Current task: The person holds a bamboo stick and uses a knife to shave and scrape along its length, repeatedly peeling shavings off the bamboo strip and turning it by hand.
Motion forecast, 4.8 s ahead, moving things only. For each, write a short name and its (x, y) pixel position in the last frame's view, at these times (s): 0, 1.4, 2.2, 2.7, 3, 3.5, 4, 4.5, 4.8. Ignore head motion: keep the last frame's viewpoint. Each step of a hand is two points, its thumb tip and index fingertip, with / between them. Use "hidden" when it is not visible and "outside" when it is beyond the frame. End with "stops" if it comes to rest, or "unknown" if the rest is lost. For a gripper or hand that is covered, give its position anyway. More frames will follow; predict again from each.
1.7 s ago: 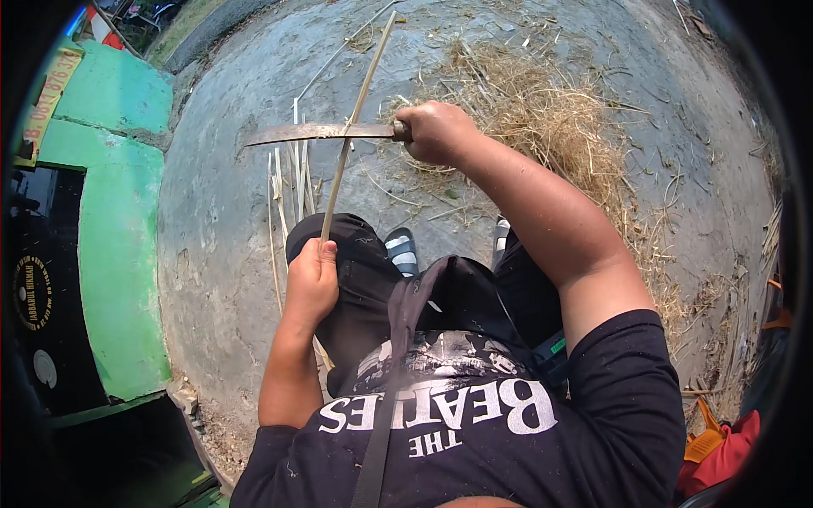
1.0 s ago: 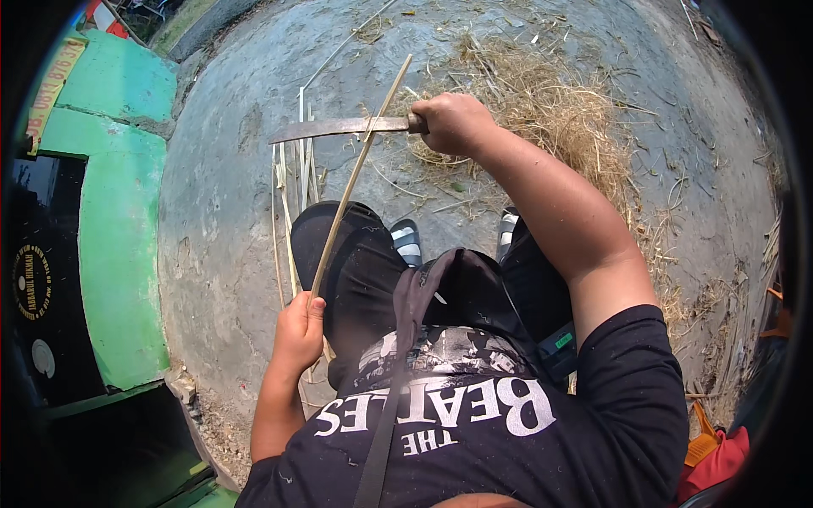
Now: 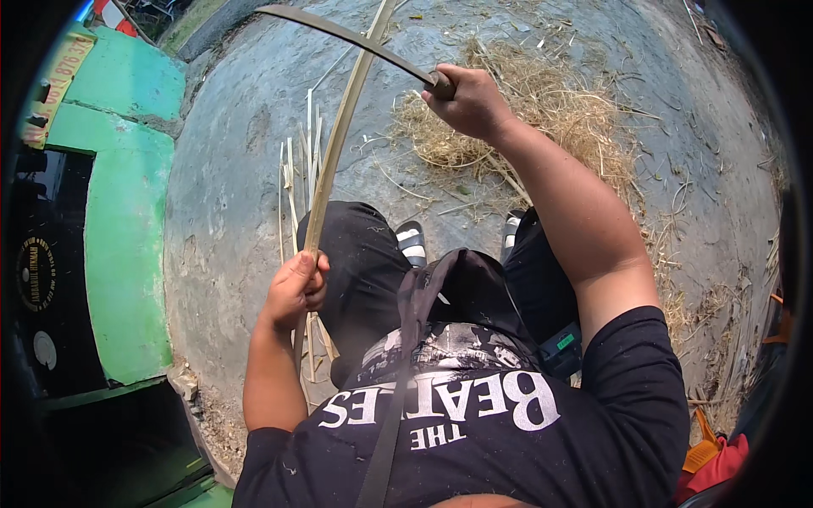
long bamboo strip: (327, 178) (353, 178) (358, 185) (335, 216) (316, 196) (341, 161) (358, 152) (348, 154) (313, 149)
long knife with wooden handle: (368, 44) (335, 120) (330, 144) (339, 98) (484, 115) (657, 182) (615, 331) (638, 312) (632, 277)
black device with green label: (560, 351) (560, 351) (560, 351) (560, 351) (560, 351) (560, 351) (583, 359) (578, 363) (542, 346)
left hand: (305, 251)/(326, 269) (337, 230)/(359, 257) (331, 259)/(352, 286) (316, 273)/(339, 296) (303, 244)/(333, 259) (320, 228)/(346, 246) (338, 214)/(360, 232) (334, 220)/(353, 234) (304, 225)/(328, 236)
right hand: (427, 93)/(435, 90) (408, 122)/(415, 118) (405, 117)/(415, 115) (419, 103)/(430, 100) (437, 99)/(440, 90) (639, 235)/(644, 236) (591, 366)/(585, 361) (600, 360)/(608, 358) (594, 350)/(604, 343)

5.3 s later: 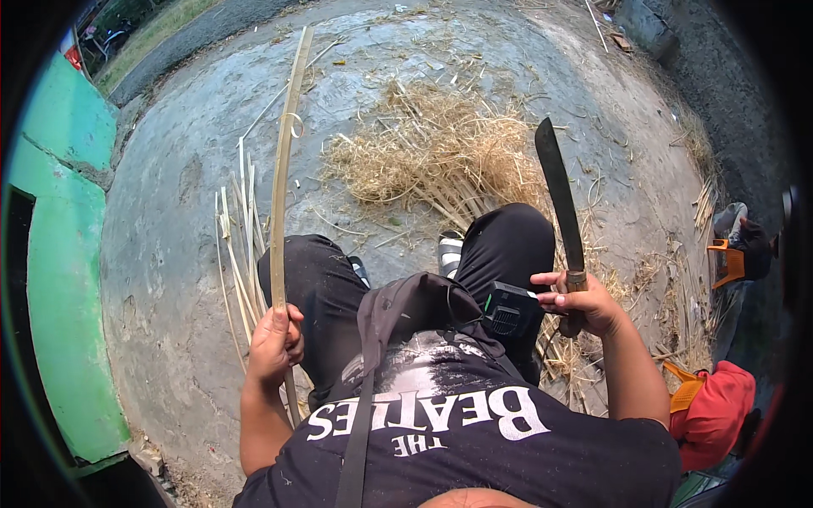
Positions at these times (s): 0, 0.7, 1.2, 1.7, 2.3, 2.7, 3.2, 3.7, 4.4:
long bamboo strip: (277, 222) (382, 181) (335, 205) (431, 196) (380, 219) (386, 236) (392, 238) (409, 255) (387, 254)
long knife with wooden handle: (565, 216) (581, 213) (573, 197) (518, 110) (459, 72) (464, 95) (453, 113) (527, 124) (492, 143)
left hand: (279, 310)/(298, 319) (394, 361)/(364, 313) (329, 253)/(340, 263) (399, 243)/(402, 261) outside/(332, 497) outside outside outside (387, 344)/(368, 325)
right hand: (558, 301)/(544, 283) (566, 290)/(555, 276) (556, 272)/(548, 262) (488, 177)/(493, 170) (437, 114)/(435, 113) (440, 132)/(439, 129) (435, 135)/(432, 134) (481, 176)/(473, 163) (462, 166)/(452, 157)

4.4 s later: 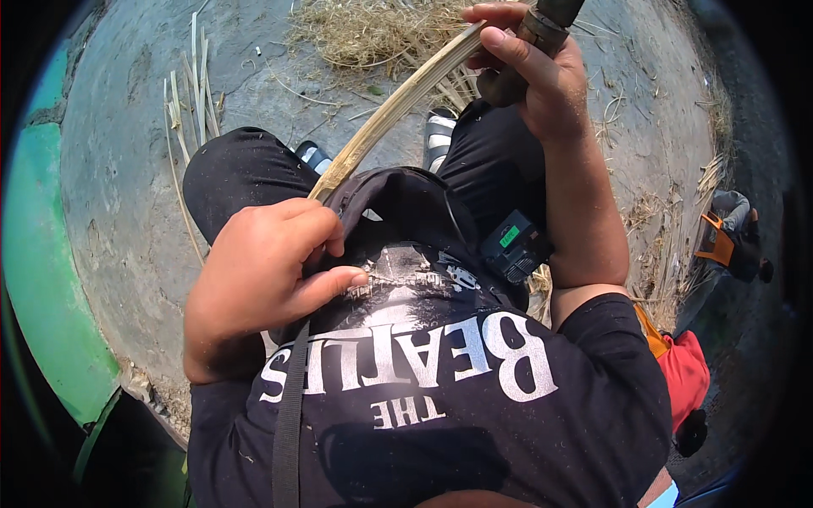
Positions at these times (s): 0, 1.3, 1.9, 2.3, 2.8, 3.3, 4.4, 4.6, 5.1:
long bamboo strip: (356, 150) (345, 120) (320, 123) (332, 135) (335, 117) (330, 123) (313, 85) (230, 91) (255, 142)
long knife with wooden handle: (553, 15) (493, 29) (438, 21) (449, 20) (430, 19) (433, 28) outside outside (278, 77)
black device with green label: (514, 248) (527, 227) (544, 252) (544, 252) (544, 252) (522, 239) (490, 205) stops
left hand: (350, 286)/(324, 260) (476, 245)/(519, 165) (311, 145)/(272, 84) (293, 242)/(282, 210) (401, 218)/(434, 199) (457, 228)/(525, 184) (286, 167)/(283, 172) (237, 189)/(229, 202) (242, 238)/(234, 252)
right hand: (497, 32)/(479, 17) outside outside outside outside outside outside (400, 22)/(415, 18) (374, 49)/(368, 40)

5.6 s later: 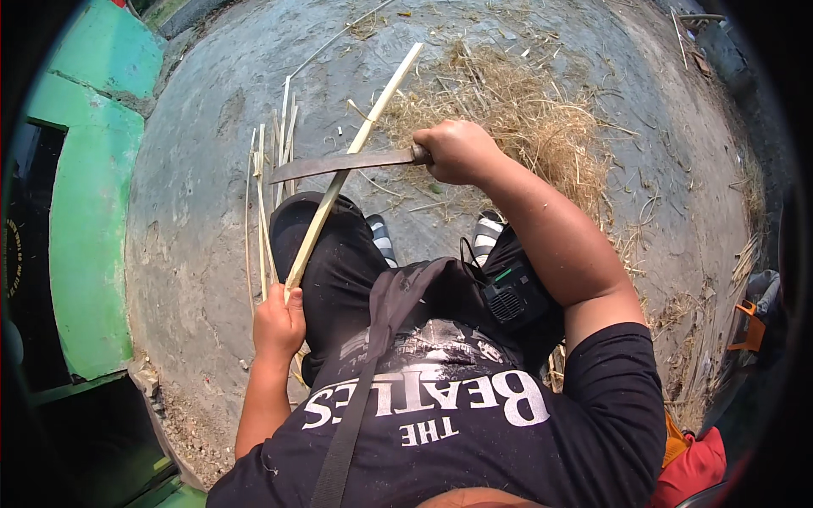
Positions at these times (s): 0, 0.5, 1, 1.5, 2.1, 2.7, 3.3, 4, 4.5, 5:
long bamboo strip: (324, 210) (328, 204) (327, 200) (327, 195) (336, 192) (331, 207) (336, 203) (348, 191) (354, 200) (333, 220)
long knife with wooden handle: (353, 161) (371, 119) (345, 152) (345, 159) (415, 65) (382, 97) (359, 162) (431, 26) (502, 33) (469, 32)
left hand: (298, 288)/(289, 299) (300, 284)/(288, 294) (298, 286)/(287, 296) (296, 285)/(285, 296) (297, 283)/(284, 295) (300, 283)/(286, 293) (300, 284)/(286, 294) (302, 285)/(287, 293) (133, 346)/(125, 222) unknown
right hand: (435, 154)/(433, 146) (442, 141)/(438, 133) (424, 148)/(429, 144) (427, 132)/(428, 128) (467, 103)/(465, 101) (449, 117)/(455, 115) (435, 124)/(441, 119) (428, 100)/(434, 99) (453, 96)/(469, 103) (437, 101)/(455, 106)

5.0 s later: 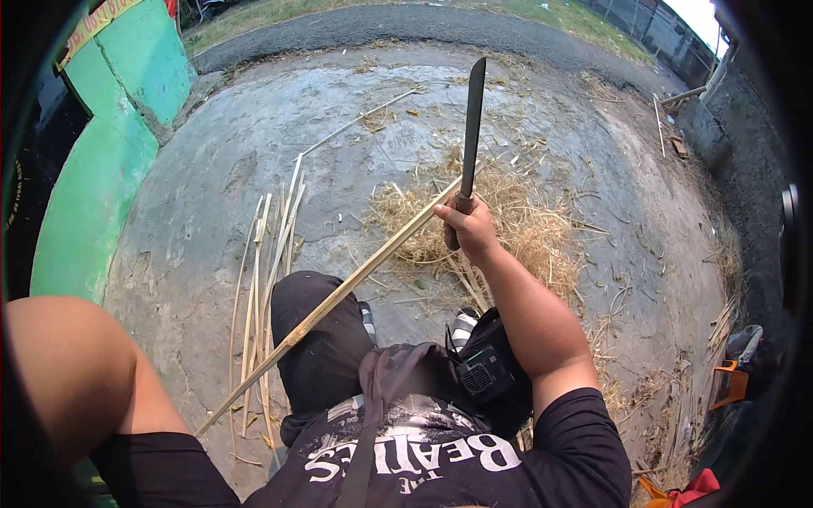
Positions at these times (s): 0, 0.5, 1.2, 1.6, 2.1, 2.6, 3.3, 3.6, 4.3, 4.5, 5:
long knife with wooden handle: (470, 150) (469, 156) (462, 150) (462, 153) (458, 153) (456, 152) (463, 152) (449, 145) (351, 263) (381, 203) (378, 224)
right hand: (436, 209)/(450, 215) (436, 212)/(449, 217) (433, 213)/(448, 219) (434, 211)/(448, 213) (430, 220)/(444, 223) (429, 215)/(442, 219) (429, 215)/(443, 220) (429, 218)/(437, 219) (418, 265)/(425, 257) (437, 243)/(437, 238) (432, 247)/(432, 242)

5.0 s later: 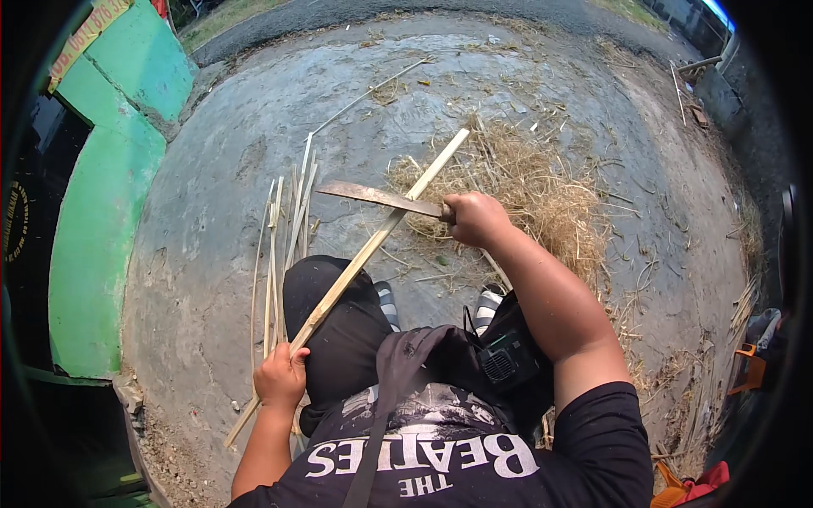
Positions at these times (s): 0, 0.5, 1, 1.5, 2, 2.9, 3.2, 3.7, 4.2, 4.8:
long bamboo strip: (344, 279) (346, 275) (350, 275) (352, 278) (359, 266) (358, 264) (355, 267) (364, 265) (355, 268) (351, 274)
long knife with wooden handle: (390, 199) (385, 198) (364, 231) (382, 217) (380, 226) (466, 125) (384, 248) (379, 227) (382, 211) (360, 248)
right hand: (449, 221)/(450, 216) (453, 220)/(454, 216) (442, 224)/(444, 218) (451, 217)/(454, 214) (458, 209)/(460, 203) (507, 174)/(512, 176) (457, 220)/(461, 215) (453, 215)/(458, 210) (452, 221)/(453, 216) (436, 237)/(434, 231)

